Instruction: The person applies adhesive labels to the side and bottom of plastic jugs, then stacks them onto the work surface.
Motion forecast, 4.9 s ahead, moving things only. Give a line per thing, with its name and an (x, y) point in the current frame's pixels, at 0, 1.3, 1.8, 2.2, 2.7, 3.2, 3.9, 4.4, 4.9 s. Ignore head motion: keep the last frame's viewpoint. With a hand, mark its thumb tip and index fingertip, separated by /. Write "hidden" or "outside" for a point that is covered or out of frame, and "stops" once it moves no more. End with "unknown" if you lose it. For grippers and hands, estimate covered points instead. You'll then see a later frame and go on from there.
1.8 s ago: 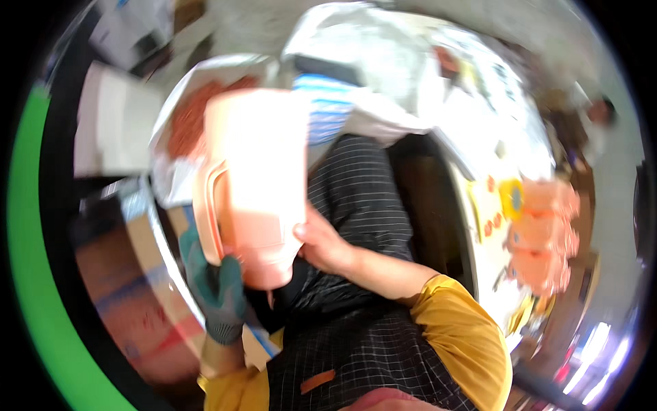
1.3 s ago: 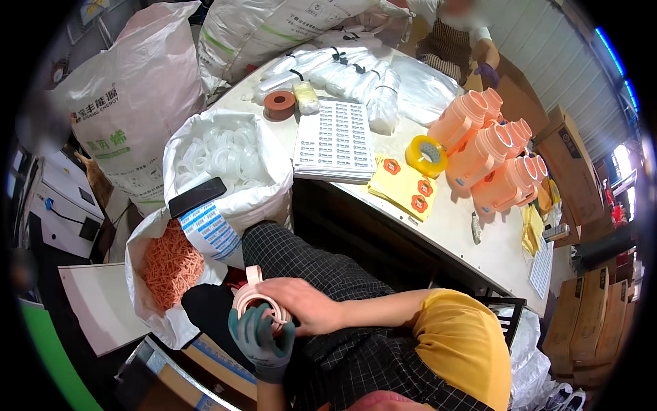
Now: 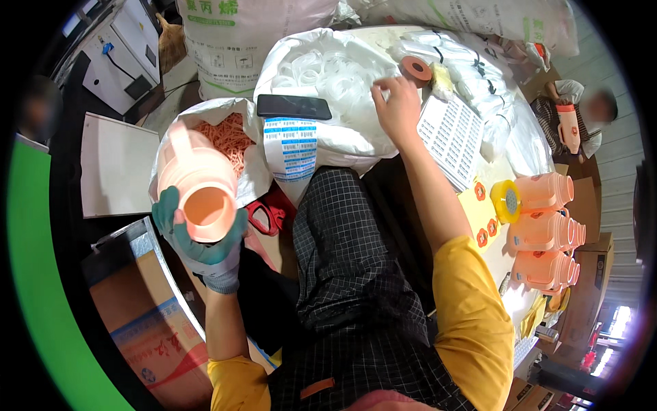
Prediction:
peach plastic jug: (197, 180) (304, 239) (323, 250) (321, 250) (323, 253) (310, 240) (305, 249) (337, 267) (314, 258)
small knife with wrapped handle: (504, 283) (504, 283) (504, 283) (504, 283) (504, 283) (504, 283) (504, 283) (504, 283) (486, 239)
small blue and white label: hidden hidden hidden hidden hidden (245, 207) (260, 241) hidden hidden
left hand: (242, 205)/(179, 201) (302, 243)/(289, 234) (327, 238)/(308, 231) (352, 269)/(358, 260) (269, 136)/(263, 125) (235, 213)/(232, 211) (255, 248)/(248, 245) (283, 297)/(276, 280) (307, 257)/(300, 233)
right hand: (372, 90)/(375, 85) (316, 277)/(318, 255) (329, 279)/(342, 257) (363, 302)/(378, 250) (366, 298)/(375, 242) (352, 293)/(366, 235) (343, 299)/(354, 259) (327, 223)/(332, 196) (498, 279)/(506, 272)

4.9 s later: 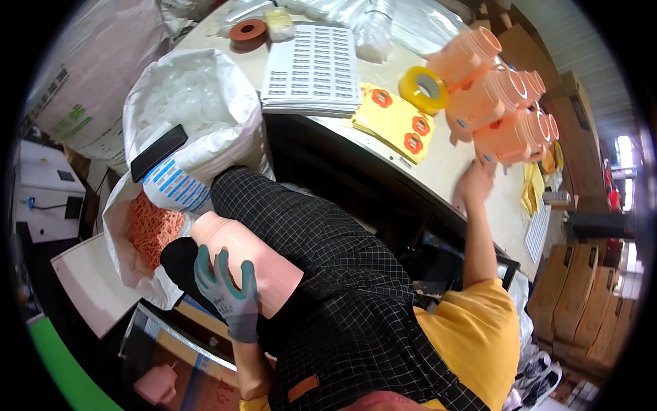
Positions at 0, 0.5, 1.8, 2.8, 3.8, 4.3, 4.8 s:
peach plastic jug: (246, 263) (256, 261) (231, 249) (256, 259) (245, 262) (233, 238) (233, 238)
small knife with wrapped handle: (419, 144) (323, 105) hidden (238, 251) (351, 174) (390, 114) (403, 92)
orange flower sticker: (382, 98) (382, 98) (382, 98) (382, 98) (382, 98) (382, 98) (388, 81)
left hand: (244, 264)/(223, 250) (311, 139)/(294, 102) (283, 264)/(268, 249) (269, 283)/(259, 272) (194, 233)/(178, 221) (390, 164)/(384, 126) (387, 168)/(382, 131)
right hand: (470, 168)/(475, 157) (340, 96)/(336, 83) (276, 200)/(258, 188) (269, 240)/(246, 237) (351, 181)/(348, 165) (390, 122)/(390, 117) (402, 107)/(397, 90)

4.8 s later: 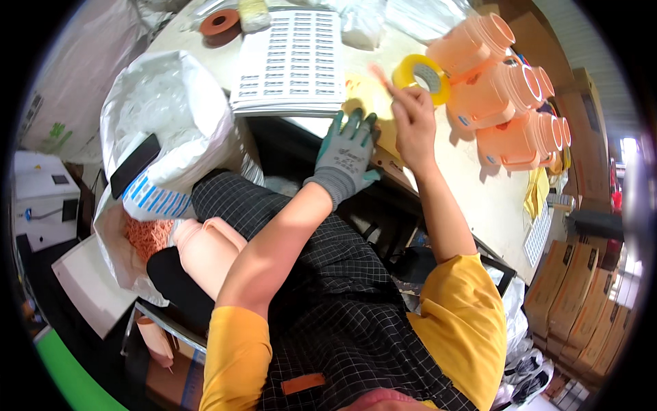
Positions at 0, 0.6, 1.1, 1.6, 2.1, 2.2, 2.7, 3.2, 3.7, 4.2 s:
peach plastic jug: (210, 255) (209, 277) (209, 277) (221, 270) (225, 276) (225, 278) (217, 285) (204, 322) (203, 309) (499, 150)
small knife with wrapped handle: (393, 90) (205, 276) (202, 290) (194, 299) (144, 274) (146, 276) (175, 268) (213, 295) (235, 290) (505, 183)
small blue and white label: hidden (268, 272) hidden hidden hidden hidden hidden hidden (287, 298) (470, 172)
orange flower sticker: (378, 74) (219, 255) (222, 275) (230, 271) (254, 274) (254, 274) (242, 282) (250, 314) (231, 315) (480, 129)
left hand: (376, 170)/(372, 128) (272, 307)/(214, 294) (281, 298)/(213, 293) (268, 295)/(235, 281) (278, 305)/(257, 287) (278, 307)/(256, 288) (271, 303)/(248, 296) (180, 260)/(172, 260) (152, 264)/(138, 256) (167, 247)/(170, 256)
right hand: (393, 105)/(388, 86) (249, 254)/(220, 260) (246, 267)/(219, 276) (236, 274)/(212, 266) (200, 235)/(205, 221) (198, 233)/(206, 216) (221, 228)/(235, 210) (252, 269)/(248, 253) (256, 283)/(250, 256) (494, 164)/(506, 162)

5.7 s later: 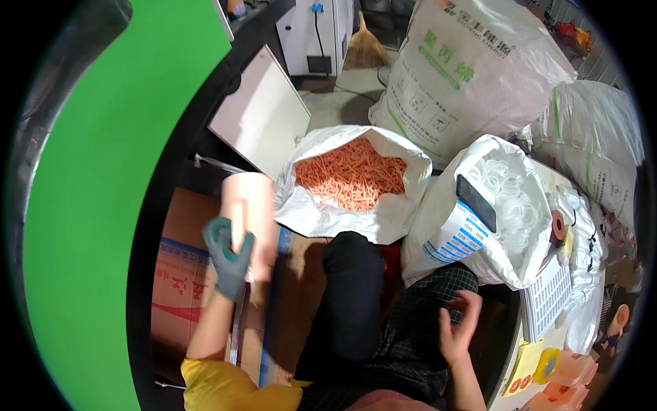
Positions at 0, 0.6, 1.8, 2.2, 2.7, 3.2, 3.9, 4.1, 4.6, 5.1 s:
peach plastic jug: (249, 221) (419, 325) (423, 247) (426, 322) (430, 306) (425, 313) (422, 317) (422, 324) (419, 338) (413, 334)
left hand: (250, 236)/(235, 230) (416, 304)/(422, 291) (421, 284)/(404, 239) (427, 347)/(435, 311) (427, 333)/(436, 301) (421, 332)/(424, 311) (418, 305)/(424, 295) (418, 305)/(423, 287) (444, 279)/(449, 258) (414, 263)/(414, 240)
right hand: (439, 313)/(458, 291) (422, 356)/(420, 341) (421, 284)/(445, 244) (496, 203)/(503, 204) (431, 321)/(441, 317) (412, 349)/(427, 333) (415, 343)/(429, 332) (415, 356)/(433, 341) (422, 388)/(461, 352) (420, 385)/(458, 347)

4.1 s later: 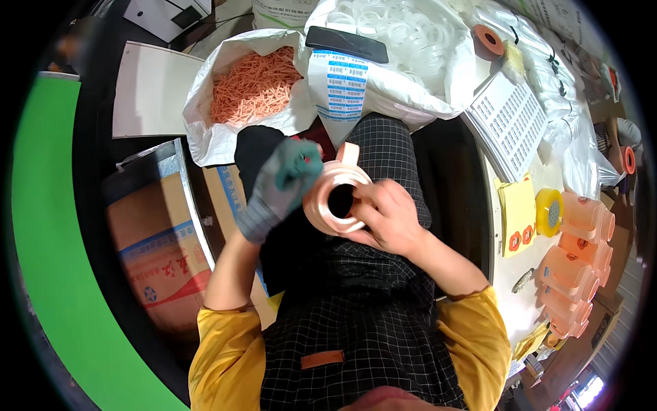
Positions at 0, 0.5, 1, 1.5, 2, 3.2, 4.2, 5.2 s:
peach plastic jug: (339, 195) (360, 211) (349, 209) (354, 203) (347, 205) (338, 200) (338, 200) (337, 206)
small knife with wrapped handle: (524, 279) (524, 279) (524, 279) (524, 279) (524, 279) (524, 279) (499, 115) (369, 188)
small blue and white label: hidden hidden hidden (276, 154) (292, 188) hidden hidden hidden
left hand: (320, 176)/(315, 155) (336, 135)/(330, 112) (311, 135)/(300, 112) (274, 167)/(269, 163) (282, 190)/(283, 192) (337, 214)/(332, 180) (466, 166)/(479, 130) (334, 239)/(337, 237)
right hand: (345, 235)/(357, 211) (384, 269)/(415, 214) (382, 265)/(407, 209) (382, 266)/(408, 209) (373, 268)/(392, 227) (511, 243)/(520, 240) (494, 114)/(498, 120) (357, 193)/(362, 194)

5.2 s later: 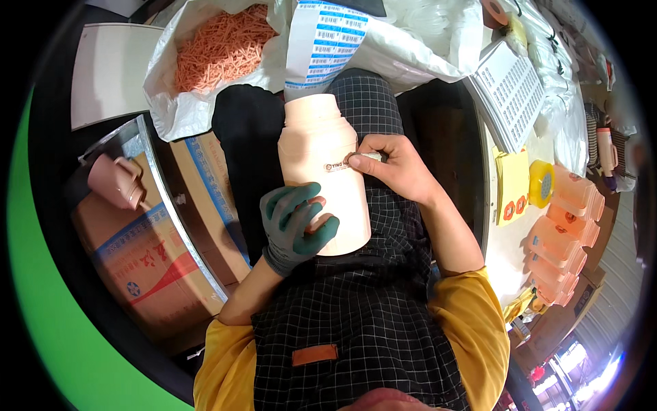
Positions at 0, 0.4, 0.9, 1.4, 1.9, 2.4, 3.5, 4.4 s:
peach plastic jug: (323, 175) (325, 175) (325, 176) (321, 182) (323, 181) (320, 165) (345, 154) (345, 154)
small knife with wrapped handle: (368, 157) (366, 154) (383, 123) (324, 94) (455, 167) (473, 205) (520, 220) (460, 190)
orange flower sticker: (520, 203) (520, 203) (520, 203) (520, 203) (520, 203) (520, 203) (520, 203) (426, 161)
left hand: (323, 213)/(329, 212) (331, 212)/(331, 209) (323, 219)/(323, 215) (324, 222)/(328, 221) (277, 127)/(274, 120) (296, 92)/(276, 98) (474, 218)/(498, 204) (398, 267)/(414, 233)
right hand: (350, 161)/(353, 161) (348, 162)/(353, 162) (352, 141)/(372, 116) (302, 111)/(315, 105) (444, 130)/(429, 125) (471, 191)/(468, 172) (502, 215)/(507, 210) (436, 194)/(442, 178)

